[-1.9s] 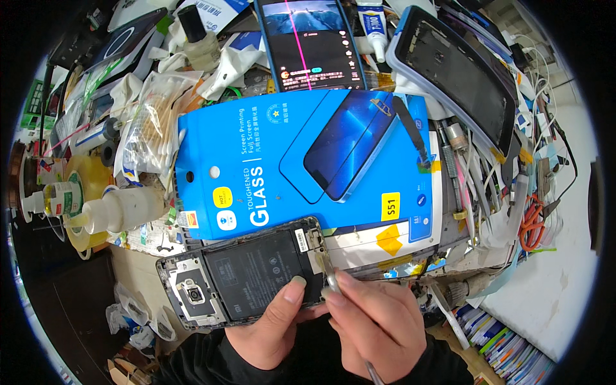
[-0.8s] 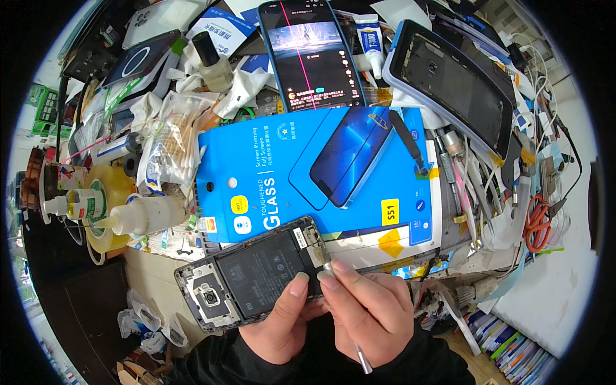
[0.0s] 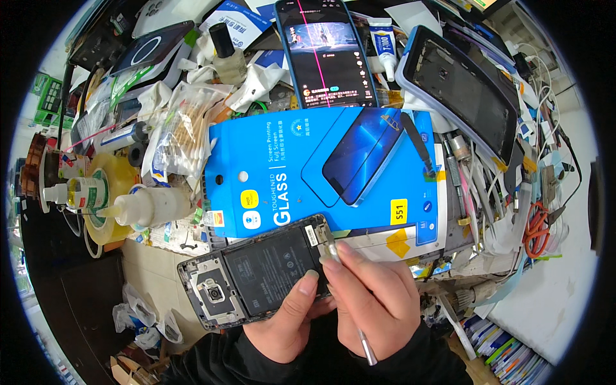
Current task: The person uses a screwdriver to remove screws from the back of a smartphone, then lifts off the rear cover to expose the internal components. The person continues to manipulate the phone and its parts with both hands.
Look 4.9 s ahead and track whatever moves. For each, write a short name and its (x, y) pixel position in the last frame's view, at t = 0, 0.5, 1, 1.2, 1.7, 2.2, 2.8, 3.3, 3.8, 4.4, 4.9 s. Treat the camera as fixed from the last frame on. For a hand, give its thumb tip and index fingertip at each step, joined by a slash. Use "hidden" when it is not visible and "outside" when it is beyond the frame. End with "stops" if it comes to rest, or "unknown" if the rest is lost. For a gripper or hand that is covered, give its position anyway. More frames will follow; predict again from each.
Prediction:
opened black smartphone with exposed battery: (258, 272) (259, 272) (258, 272) (259, 271) (258, 270) (260, 267) (269, 271) (272, 303) (275, 302) (270, 310) (270, 328)
slim silver craft knife: (351, 306) (361, 317) (361, 313) (357, 308) (358, 300) (364, 297) (451, 278) (371, 330) (443, 362) (399, 324) (384, 331)
left hand: (308, 276)/(295, 242) (308, 281)/(290, 244) (308, 279)/(290, 242) (309, 279)/(293, 241) (311, 278)/(297, 239) (314, 279)/(299, 239) (317, 290)/(320, 255) (325, 334)/(320, 286) (321, 327)/(316, 281) (331, 322)/(322, 283) (332, 325)/(324, 299)
right hand: (343, 283)/(335, 262) (348, 292)/(338, 266) (352, 291)/(341, 268) (345, 287)/(338, 263) (350, 285)/(340, 261) (354, 283)/(343, 256) (407, 275)/(403, 248) (367, 294)/(376, 280) (392, 347)/(416, 336) (370, 303)/(377, 284) (369, 314)/(390, 306)

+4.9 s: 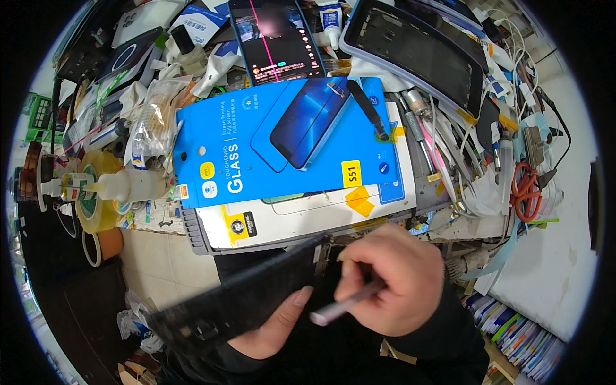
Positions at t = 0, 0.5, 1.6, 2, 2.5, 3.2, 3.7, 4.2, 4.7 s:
opened black smartphone with exposed battery: (241, 298) (234, 278) (243, 302) (228, 308) (248, 290) (283, 298) (291, 294) (290, 292) (285, 282)
slim silver craft knife: (356, 297) (421, 287) (529, 151) hidden hidden hidden hidden hidden hidden
silver knurled precision screwdriver: (415, 128) (415, 128) (415, 128) (415, 128) (420, 146) (318, 370) (348, 354) (350, 350) (360, 334)
left hand: (302, 294)/(294, 268) (284, 301)/(283, 250) (273, 343)/(295, 266) (242, 351)/(274, 267) (255, 320)/(300, 246) (296, 325)/(328, 260) (311, 320)/(330, 255) (315, 312)/(334, 273) (311, 297)/(329, 266)
right hand: (340, 280)/(359, 269) (371, 271)/(366, 244) (511, 158)/(510, 151) (522, 116)/(520, 107) (434, 165)/(444, 159) (408, 354)/(411, 347) (415, 337)/(412, 336) (399, 317)/(401, 309) (375, 308)/(376, 221)

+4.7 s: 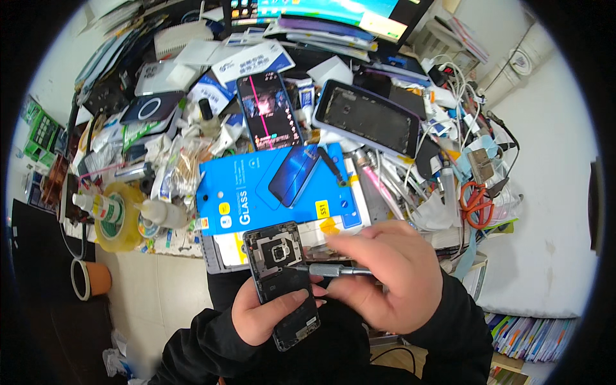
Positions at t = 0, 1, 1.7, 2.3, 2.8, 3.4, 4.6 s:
opened black smartphone with exposed battery: (282, 284) (363, 133) (354, 118) (357, 118) (353, 123) (351, 125) (355, 117)
silver knurled precision screwdriver: (329, 270) (420, 110) (411, 112) (411, 107) (406, 111) (405, 122) (421, 116)
left hand: (301, 293)/(312, 272) (366, 97)/(389, 141) (344, 75)/(374, 114) (343, 78)/(374, 107) (332, 87)/(366, 107) (329, 86)/(362, 104) (322, 77)/(370, 97)
right hand: (342, 278)/(330, 218) (432, 111)/(436, 68) (424, 109)/(421, 78) (428, 107)/(421, 80) (426, 111)/(415, 87) (421, 119)/(413, 102) (438, 109)/(432, 95)

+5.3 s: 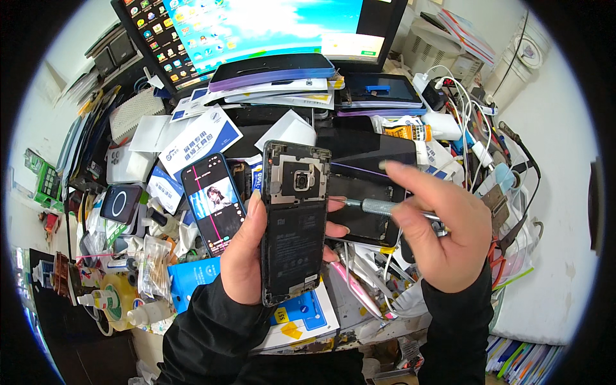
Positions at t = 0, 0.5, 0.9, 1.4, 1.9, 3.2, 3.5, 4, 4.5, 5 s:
opened black smartphone with exposed battery: (294, 223) (300, 225) (299, 222) (301, 225) (299, 225) (297, 224) (296, 225) (299, 225) (310, 237) (315, 239)
silver knurled precision screwdriver: (380, 207) (386, 207) (389, 204) (389, 202) (396, 198) (382, 203) (383, 203) (385, 210) (375, 234) (379, 233)
left hand: (248, 190)/(316, 181) (257, 190)/(325, 185) (264, 187)/(336, 196) (276, 188)/(337, 202) (276, 189)/(338, 204) (260, 191)/(326, 191) (253, 193)/(312, 184) (252, 188)/(314, 182) (268, 197)/(337, 198) (275, 201)/(340, 212)
right hand: (395, 215)/(394, 159) (401, 201)/(403, 177) (400, 215)/(403, 156) (411, 200)/(407, 149) (413, 200)/(422, 145) (407, 208)/(404, 158) (412, 204)/(400, 160) (408, 208)/(393, 171) (407, 243)/(403, 194) (404, 243)/(398, 194)

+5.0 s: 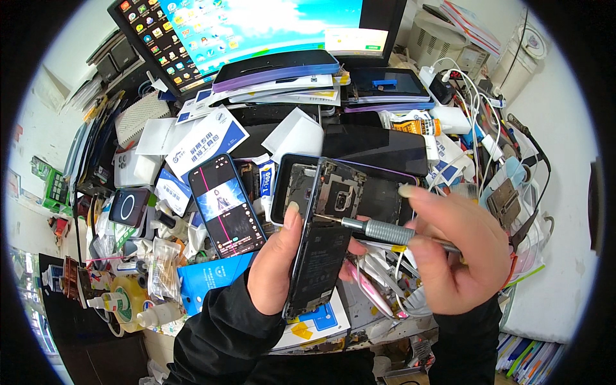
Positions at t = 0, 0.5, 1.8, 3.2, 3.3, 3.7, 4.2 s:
opened black smartphone with exposed battery: (324, 239) (334, 243) (326, 242) (317, 240) (317, 242) stops
silver knurled precision screwdriver: (389, 232) (403, 228) (389, 227) (431, 200) (432, 203) (431, 212) (411, 207)
left hand: (283, 202)/(350, 210) (307, 203)/(362, 223) (296, 203)/(351, 212) (249, 198)/(345, 194) (248, 200)/(346, 194) (246, 201)/(345, 196) (261, 209)/(333, 195)
right hand: (415, 242)/(408, 192) (413, 246)/(443, 152) (413, 243)/(404, 176) (464, 192)/(459, 148) (465, 194)/(459, 151) (467, 201)/(457, 162) (423, 216)/(429, 149)

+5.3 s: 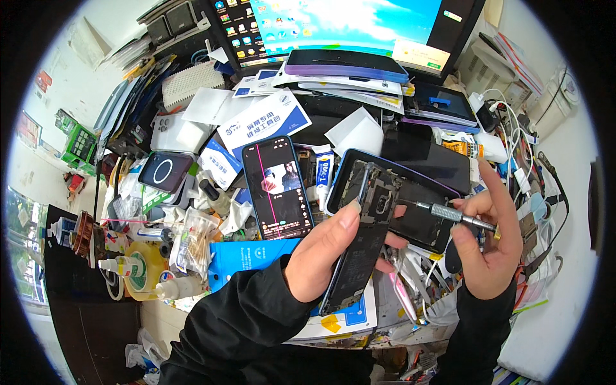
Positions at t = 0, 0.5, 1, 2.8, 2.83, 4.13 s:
opened black smartphone with exposed battery: (363, 238) (352, 235) (354, 237) (353, 237) (353, 237) (345, 232)
left hand: (348, 202)/(394, 199) (310, 181)/(377, 182) (317, 186)/(378, 185) (319, 193)/(376, 184) (317, 192)/(375, 183) (298, 184)/(373, 184)
right hand: (457, 224)/(476, 165) (467, 219)/(468, 190) (470, 221)/(466, 189) (456, 226)/(454, 190) (457, 226)/(454, 190) outside

